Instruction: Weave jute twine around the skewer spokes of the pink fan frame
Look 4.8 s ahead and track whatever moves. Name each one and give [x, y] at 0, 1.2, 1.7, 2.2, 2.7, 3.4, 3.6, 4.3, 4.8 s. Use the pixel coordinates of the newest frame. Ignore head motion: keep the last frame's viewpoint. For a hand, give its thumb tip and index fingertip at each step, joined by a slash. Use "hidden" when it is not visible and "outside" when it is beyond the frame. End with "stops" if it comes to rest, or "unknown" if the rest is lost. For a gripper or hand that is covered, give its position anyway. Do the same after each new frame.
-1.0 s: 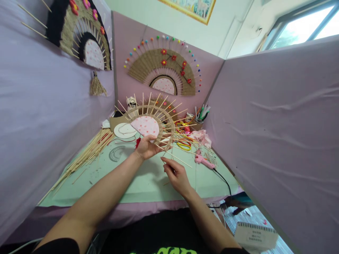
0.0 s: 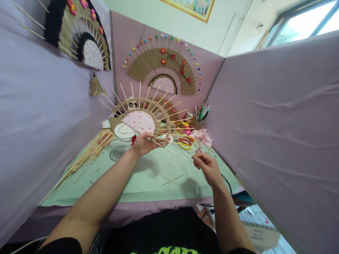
pink fan frame with skewer spokes: [143, 121] [148, 125] [153, 128] [153, 131] [147, 126] [162, 134] [164, 135] [155, 131] [156, 140]
jute twine strand: [193, 156] [172, 161] [187, 154] [189, 154] [198, 157] [188, 155] [187, 153] [172, 145] [171, 148]
left hand: [153, 136]/[167, 132] [160, 139]/[173, 139] [160, 147]/[175, 144] [160, 148]/[175, 142] [158, 144]/[171, 137] [165, 151]/[178, 146] [165, 152]/[177, 146] [154, 144]/[165, 141] [158, 142]/[166, 142]
right hand: [193, 157]/[193, 160] [172, 164]/[169, 167] [188, 154]/[185, 156] [190, 154]/[188, 155] [201, 158]/[204, 155] [188, 156]/[187, 155] [187, 152]/[186, 155] [173, 140]/[170, 139] [173, 143]/[172, 141]

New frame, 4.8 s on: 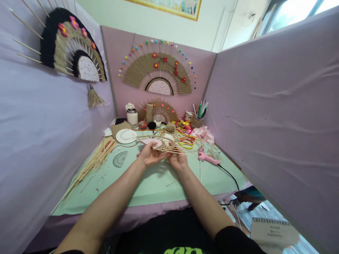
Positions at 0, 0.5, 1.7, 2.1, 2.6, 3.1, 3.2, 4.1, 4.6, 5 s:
pink fan frame with skewer spokes: [156, 143] [157, 140] [151, 132] [150, 132] [144, 131] [151, 132] [153, 132] [159, 134] stops
jute twine strand: [172, 149] [175, 150] [188, 149] [188, 149] [188, 147] [190, 148] [189, 148] [188, 149] [193, 149] [196, 148]
left hand: [158, 144]/[165, 144] [165, 152]/[171, 147] [158, 150]/[166, 145] [157, 149]/[165, 144] [156, 146]/[163, 143] [157, 151]/[165, 146] [158, 152]/[165, 145] [157, 156]/[167, 145] [154, 154]/[165, 140] [154, 154]/[165, 140]
right hand: [174, 144]/[172, 142] [176, 144]/[176, 145] [190, 148]/[191, 147] [190, 149]/[192, 148] [191, 148]/[193, 147] [191, 148]/[193, 147] [190, 148]/[191, 147] [188, 149]/[188, 150] [193, 150]/[193, 148] [197, 147]/[200, 152]

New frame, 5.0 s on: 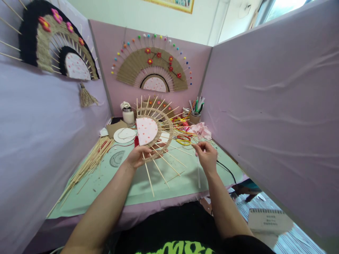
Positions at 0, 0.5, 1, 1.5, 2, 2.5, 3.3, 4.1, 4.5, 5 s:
pink fan frame with skewer spokes: [152, 131] [154, 131] [168, 141] [168, 141] [161, 136] [156, 135] [160, 140] [164, 144] [160, 134] [160, 135]
jute twine strand: [192, 145] [196, 144] [192, 145] [193, 146] [194, 145] [200, 142] [201, 142] [192, 145] [182, 147] [174, 149]
left hand: [151, 152]/[161, 138] [151, 154]/[163, 140] [158, 169]/[172, 158] [161, 167]/[173, 156] [152, 161]/[166, 150] [147, 158]/[161, 148] [147, 165]/[163, 156] [148, 150]/[166, 153] [144, 138]/[155, 133] [154, 140]/[162, 137]
right hand: [193, 144]/[196, 148] [198, 143]/[198, 144] [191, 144]/[192, 146] [193, 144]/[194, 147] [194, 144]/[195, 146] [202, 143]/[201, 142] [202, 140]/[201, 143] [189, 136]/[190, 138] [188, 137]/[189, 137] [179, 142]/[179, 143]

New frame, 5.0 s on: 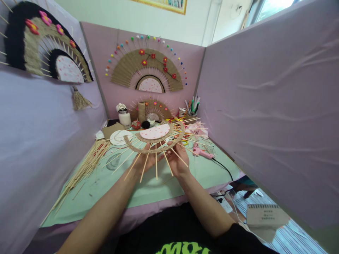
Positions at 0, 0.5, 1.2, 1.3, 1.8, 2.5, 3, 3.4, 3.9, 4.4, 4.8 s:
pink fan frame with skewer spokes: [156, 136] [153, 136] [150, 136] [150, 136] [147, 136] [145, 135] [151, 136] [158, 141] [162, 143] [165, 135] [161, 136]
jute twine strand: [171, 150] [169, 152] [174, 152] [176, 152] [183, 152] [185, 152] [186, 148] [185, 150] [182, 150] [178, 152] [175, 154]
left hand: [151, 142]/[159, 138] [149, 141]/[159, 139] [148, 142]/[157, 139] [148, 142]/[157, 138] [146, 142]/[153, 135] [145, 141]/[154, 135] [148, 143]/[157, 141] [150, 147]/[160, 147] [152, 146]/[161, 148] [157, 153]/[161, 137] [157, 145]/[163, 141]
right hand: [175, 143]/[176, 143] [175, 147]/[175, 150] [178, 147]/[178, 149] [179, 148]/[180, 148] [185, 152]/[187, 149] [190, 151]/[195, 150] [189, 147]/[194, 146] [189, 148]/[190, 146] [185, 146]/[179, 145] [181, 145]/[178, 141] [176, 148]/[174, 143]

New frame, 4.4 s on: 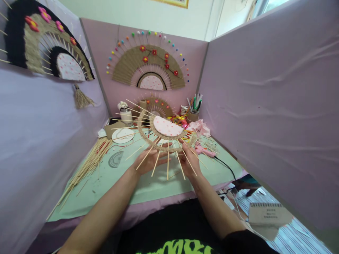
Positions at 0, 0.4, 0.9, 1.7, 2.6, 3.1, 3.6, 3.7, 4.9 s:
pink fan frame with skewer spokes: [166, 133] [163, 134] [140, 128] [147, 130] [155, 132] [143, 131] [152, 131] [154, 132] [171, 136]
jute twine strand: [180, 150] [177, 152] [177, 157] [182, 150] [186, 151] [187, 151] [191, 148] [192, 148] [187, 153]
left hand: [159, 151]/[162, 135] [159, 143]/[164, 139] [148, 137]/[148, 134] [150, 139]/[151, 134] [154, 145]/[155, 133] [150, 141]/[148, 130] [151, 143]/[154, 134] [152, 144]/[155, 134] [152, 147]/[164, 139]
right hand: [183, 143]/[180, 139] [177, 146]/[175, 141] [178, 159]/[177, 158] [183, 148]/[182, 151] [187, 146]/[187, 148] [191, 148]/[193, 147] [194, 145]/[197, 144] [194, 145]/[197, 144] [187, 143]/[188, 148]

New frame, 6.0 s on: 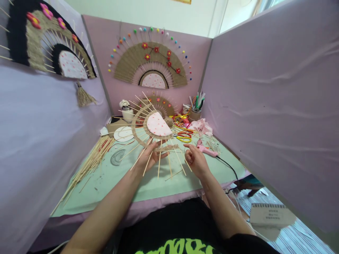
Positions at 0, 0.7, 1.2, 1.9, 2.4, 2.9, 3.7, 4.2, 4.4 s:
pink fan frame with skewer spokes: [155, 129] [141, 127] [145, 128] [154, 129] [145, 126] [142, 129] [150, 141] [140, 143] [135, 144]
jute twine strand: [184, 147] [179, 163] [185, 152] [191, 147] [179, 152] [169, 149] [171, 156] [171, 157] [175, 151]
left hand: [158, 141]/[157, 131] [149, 137]/[145, 129] [149, 137]/[148, 129] [159, 142]/[154, 130] [152, 138]/[146, 128] [149, 138]/[146, 130] [161, 150]/[156, 140] unknown
right hand: [189, 145]/[185, 145] [182, 164]/[181, 167] [187, 151]/[186, 155] [195, 145]/[192, 148] [185, 157]/[178, 153] [174, 157]/[167, 148] [174, 164]/[168, 159] [175, 163]/[170, 159] [178, 155]/[175, 149]

